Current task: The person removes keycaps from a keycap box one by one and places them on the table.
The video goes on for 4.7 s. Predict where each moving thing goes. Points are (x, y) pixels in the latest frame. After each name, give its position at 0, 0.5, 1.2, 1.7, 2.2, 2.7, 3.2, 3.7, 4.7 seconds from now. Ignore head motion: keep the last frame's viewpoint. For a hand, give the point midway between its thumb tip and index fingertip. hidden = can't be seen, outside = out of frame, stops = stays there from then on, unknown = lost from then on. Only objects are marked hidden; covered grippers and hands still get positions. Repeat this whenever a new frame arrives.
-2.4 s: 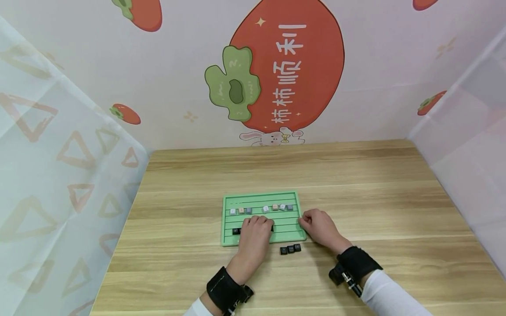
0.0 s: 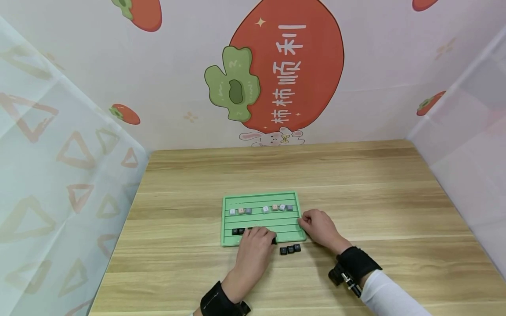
black keycap: (274, 241) (276, 247) (277, 250) stops
left hand: (272, 243) (274, 249) (274, 253) (274, 253) (275, 254) (277, 253) (276, 248) (271, 240) (263, 232)

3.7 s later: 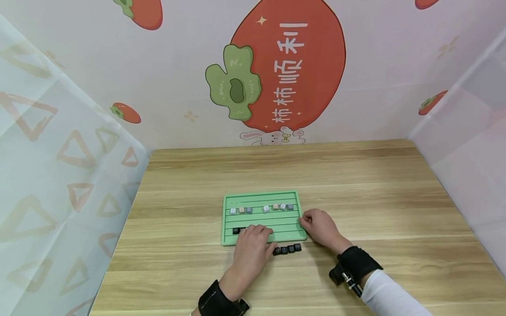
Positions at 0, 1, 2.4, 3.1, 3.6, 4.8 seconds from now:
left hand: (272, 240) (263, 232) (257, 231) (257, 231) (257, 231) (261, 239)

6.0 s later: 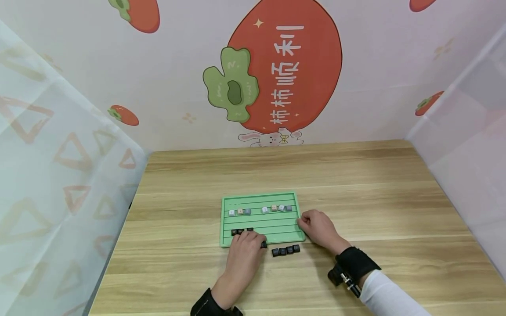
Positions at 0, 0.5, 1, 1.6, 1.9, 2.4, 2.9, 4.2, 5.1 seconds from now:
left hand: (262, 247) (263, 249) (264, 252) (265, 256) (265, 256) (268, 254) (263, 246) (252, 233) (250, 233)

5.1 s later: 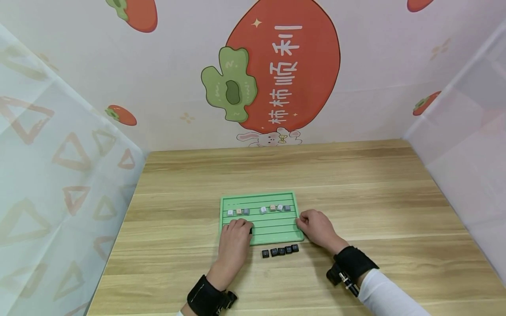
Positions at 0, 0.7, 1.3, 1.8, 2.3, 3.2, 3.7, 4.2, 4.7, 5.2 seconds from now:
black keycap: (251, 231) (251, 231) (251, 234) (252, 237) (253, 240) (255, 247) (257, 251) stops
left hand: (248, 233) (249, 232) (251, 235) (251, 238) (252, 242) (254, 249) (256, 253) stops

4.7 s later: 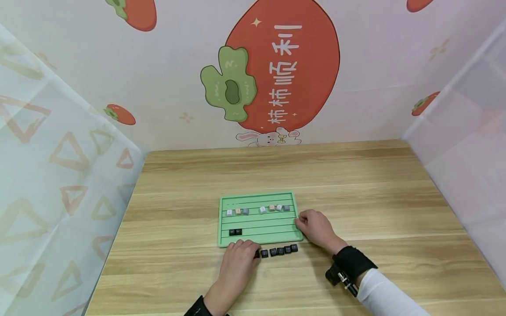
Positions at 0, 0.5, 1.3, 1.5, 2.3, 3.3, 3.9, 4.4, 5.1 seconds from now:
left hand: (257, 256) (257, 255) (252, 241) (250, 239) (244, 233) stops

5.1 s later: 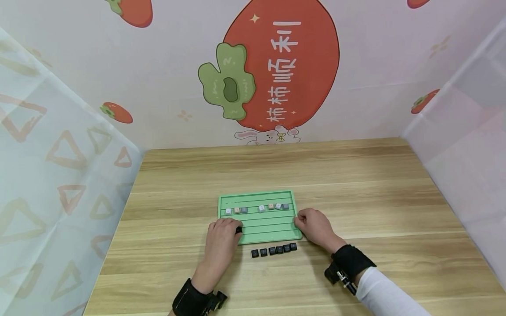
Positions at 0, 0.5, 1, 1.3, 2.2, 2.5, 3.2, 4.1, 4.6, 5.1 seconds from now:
black keycap: (239, 230) (240, 231) (241, 233) (241, 234) (242, 239) (243, 241) (244, 246) (244, 253) stops
left hand: (239, 232) (240, 233) (241, 235) (241, 237) (243, 242) (243, 244) (244, 250) (245, 257) stops

